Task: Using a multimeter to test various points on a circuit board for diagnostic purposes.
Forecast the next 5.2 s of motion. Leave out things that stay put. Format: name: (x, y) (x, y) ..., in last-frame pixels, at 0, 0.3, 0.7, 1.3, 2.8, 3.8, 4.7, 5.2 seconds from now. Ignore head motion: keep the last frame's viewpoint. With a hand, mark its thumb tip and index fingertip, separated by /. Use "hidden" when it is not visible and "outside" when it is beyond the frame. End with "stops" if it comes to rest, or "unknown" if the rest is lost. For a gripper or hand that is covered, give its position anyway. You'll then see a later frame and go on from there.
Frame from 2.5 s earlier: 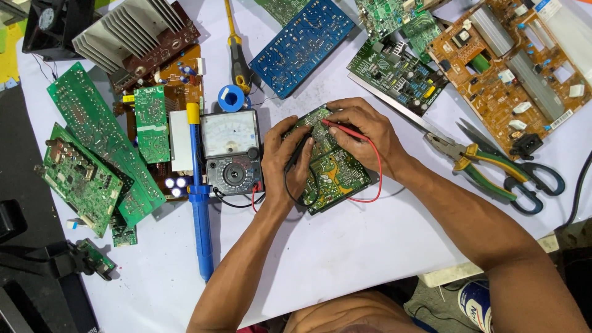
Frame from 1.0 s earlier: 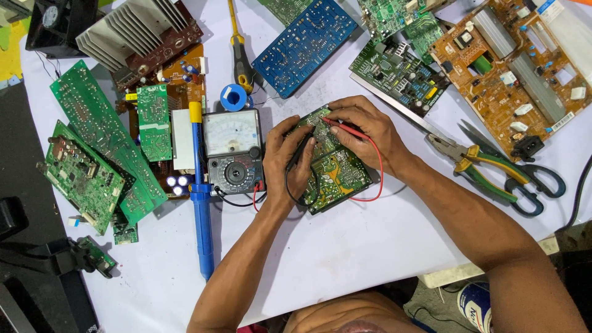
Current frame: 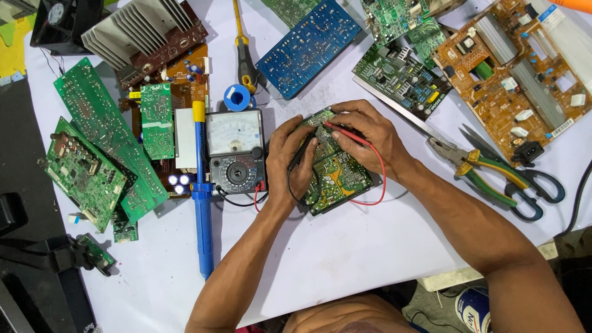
green and yellow circuit board: (330, 162) (331, 162) (331, 163) (331, 163) (322, 153) stops
black multimeter probe: (301, 151) (301, 151) (301, 151) (300, 151) (302, 163) (301, 155) stops
left hand: (314, 139)/(313, 127) (314, 139)/(313, 127) (314, 138)/(313, 127) (312, 139)/(312, 126) (318, 151)/(315, 142) (312, 145)/(309, 136) stops
right hand: (333, 132)/(330, 122) (334, 133)/(332, 121) (334, 131)/(332, 122) (335, 130)/(332, 120) (342, 129)/(339, 125) (337, 135)/(333, 127) (340, 133)/(338, 128) (340, 137)/(338, 131)

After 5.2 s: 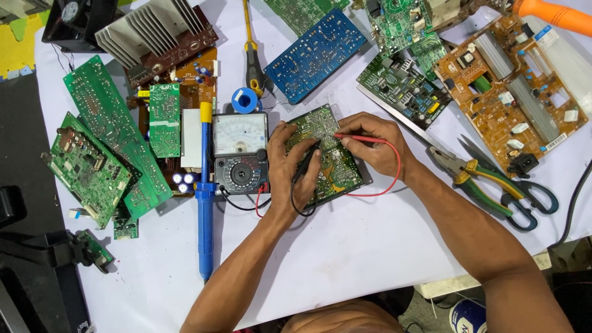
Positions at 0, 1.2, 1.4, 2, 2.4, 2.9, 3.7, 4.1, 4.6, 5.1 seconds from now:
red multimeter probe: (356, 138) (355, 136) (355, 136) (356, 133) (360, 131) (360, 131) (358, 126) stops

